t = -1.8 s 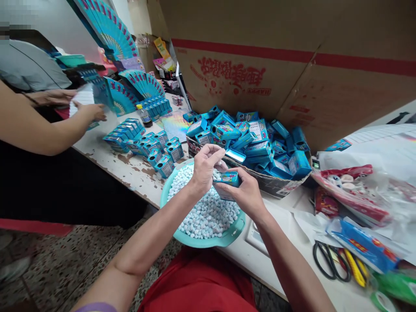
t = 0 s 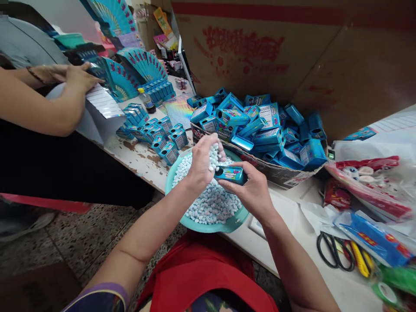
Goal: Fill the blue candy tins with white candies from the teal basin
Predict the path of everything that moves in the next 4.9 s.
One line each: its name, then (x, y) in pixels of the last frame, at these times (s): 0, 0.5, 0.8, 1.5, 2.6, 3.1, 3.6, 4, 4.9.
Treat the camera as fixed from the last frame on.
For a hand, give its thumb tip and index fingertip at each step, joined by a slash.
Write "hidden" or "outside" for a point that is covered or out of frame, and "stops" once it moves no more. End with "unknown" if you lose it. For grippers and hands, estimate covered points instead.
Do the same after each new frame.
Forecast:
blue candy tin: (230, 175) (231, 172) (234, 171) (237, 172) (296, 209) (292, 210) (292, 210) (292, 210) (276, 207)
handful of white candies: hidden hidden hidden hidden hidden (204, 169) (200, 169) (205, 168) (246, 186)
left hand: (219, 135)/(215, 145) (231, 137)/(224, 146) (233, 135)/(226, 144) (241, 134)/(234, 143) (226, 191)/(222, 180) (209, 157)/(209, 161) (204, 152)/(206, 158) (208, 155)/(210, 158) (251, 155)/(248, 172)
right hand: (221, 180)/(230, 168) (221, 177)/(229, 166) (223, 177)/(231, 166) (226, 176)/(235, 164) (288, 207)/(300, 202) (320, 221)/(316, 212) (322, 220)/(317, 215) (327, 222)/(318, 209) (271, 212)/(281, 201)

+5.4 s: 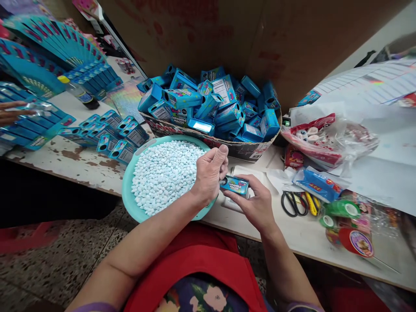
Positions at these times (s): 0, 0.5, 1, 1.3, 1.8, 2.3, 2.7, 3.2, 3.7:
blue candy tin: (234, 185) (256, 182) (254, 181) (254, 181) (255, 181) (249, 182) (248, 184) (259, 179) (260, 181)
left hand: (227, 143)/(221, 164) (197, 166)/(197, 166) (194, 165)/(193, 166) (195, 166)/(194, 167) (189, 173)/(188, 169) (189, 158)/(187, 160) (242, 175)/(244, 180) (230, 165)/(229, 167) (220, 172)/(216, 176)
right hand: (227, 192)/(235, 178) (253, 184)/(261, 176) (290, 198)/(290, 195) (283, 200)/(287, 197) (256, 190)/(268, 177) (245, 188)/(253, 177) (243, 188)/(247, 177) (258, 190)/(268, 177) (283, 211)/(287, 209)

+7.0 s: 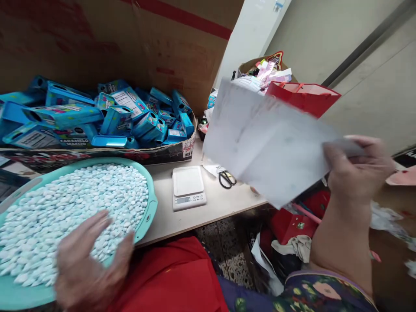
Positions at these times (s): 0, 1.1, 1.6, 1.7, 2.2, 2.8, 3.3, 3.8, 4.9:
white paper sheet with notes: (273, 143) (191, 225) (182, 200) (182, 201) (231, 236) (224, 208) (242, 227) (235, 221) (221, 206)
white pen: hidden hidden hidden hidden (269, 226) (259, 210) (275, 221) (270, 218) (235, 219)
white digital scale: (188, 187) (188, 187) (188, 187) (188, 187) (188, 187) (188, 187) (190, 186) (169, 188) (170, 188)
left hand: (152, 225)/(129, 205) (147, 242)/(158, 234) (172, 223)/(174, 210) (174, 219)/(175, 207) (198, 217)/(196, 204) (195, 197)/(196, 190) (189, 208)/(192, 202) (191, 185)/(193, 184) (217, 221)/(218, 231)
right hand: (323, 147)/(336, 141) (187, 149)/(188, 145) unknown

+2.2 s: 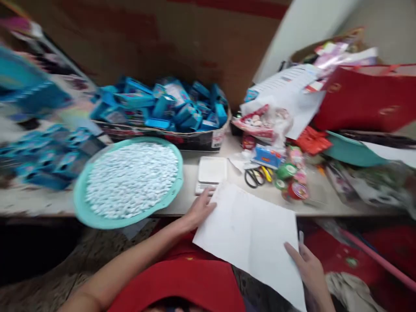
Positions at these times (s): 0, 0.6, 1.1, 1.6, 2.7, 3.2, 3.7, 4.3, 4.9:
white paper sheet with notes: (250, 236) (246, 206) (265, 235) (257, 225) (243, 202) stops
white pen: (302, 243) (290, 221) (312, 241) (304, 235) (257, 218) (262, 222) (255, 198) stops
white digital scale: (212, 174) (212, 174) (215, 174) (196, 172) stops
left hand: (218, 204)/(218, 192) (218, 186)/(220, 179) (211, 194)/(215, 190) (216, 174)/(218, 174) (236, 214)/(236, 225) (226, 215)/(221, 226) (226, 205)/(227, 204) (224, 202)/(226, 200) (223, 202)/(226, 199)
right hand: (286, 244)/(287, 246) (275, 216)/(279, 220) (297, 238)/(298, 240) (290, 233)/(292, 234) (249, 214)/(245, 217) (261, 215)/(262, 221) (244, 192)/(246, 192) (239, 192)/(242, 194) (238, 193)/(240, 196)

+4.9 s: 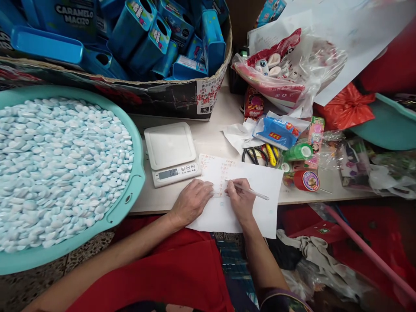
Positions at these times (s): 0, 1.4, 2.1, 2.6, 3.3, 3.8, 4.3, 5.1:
white paper sheet with notes: (235, 195) (235, 195) (235, 195) (235, 195) (235, 195) (235, 195) (230, 200) (351, 93)
white pen: (248, 190) (252, 189) (268, 195) (256, 227) (241, 227) (224, 224) hidden hidden
left hand: (210, 195)/(214, 191) (210, 194)/(214, 191) (210, 196)/(214, 192) (215, 215)/(215, 213) (215, 216)/(217, 219) (219, 227)/(222, 218) (198, 203)/(200, 202) (194, 199)/(199, 197)
right hand: (229, 182)/(232, 185) (234, 178)/(237, 182) (246, 182)/(249, 182) (231, 216)/(234, 214) (218, 217)/(221, 217) (234, 223)/(227, 214) (243, 172)/(249, 166) outside

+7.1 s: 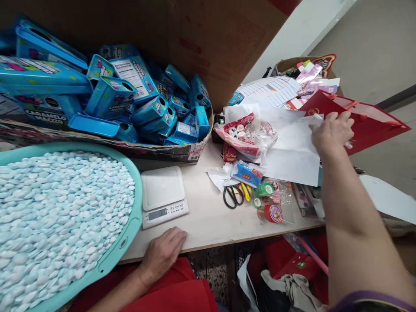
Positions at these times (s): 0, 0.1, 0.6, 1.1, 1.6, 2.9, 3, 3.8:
blue candy tin: hidden hidden hidden hidden (195, 122) (189, 186) (196, 186) (193, 224)
white digital scale: (164, 196) (164, 196) (164, 196) (164, 196) (164, 196) (170, 204) (170, 205) (171, 214)
left hand: (182, 238)/(187, 236) (182, 238)/(187, 237) (183, 243)/(186, 244) (109, 236)/(108, 213) (90, 206)/(94, 194) (150, 239)/(155, 224) unknown

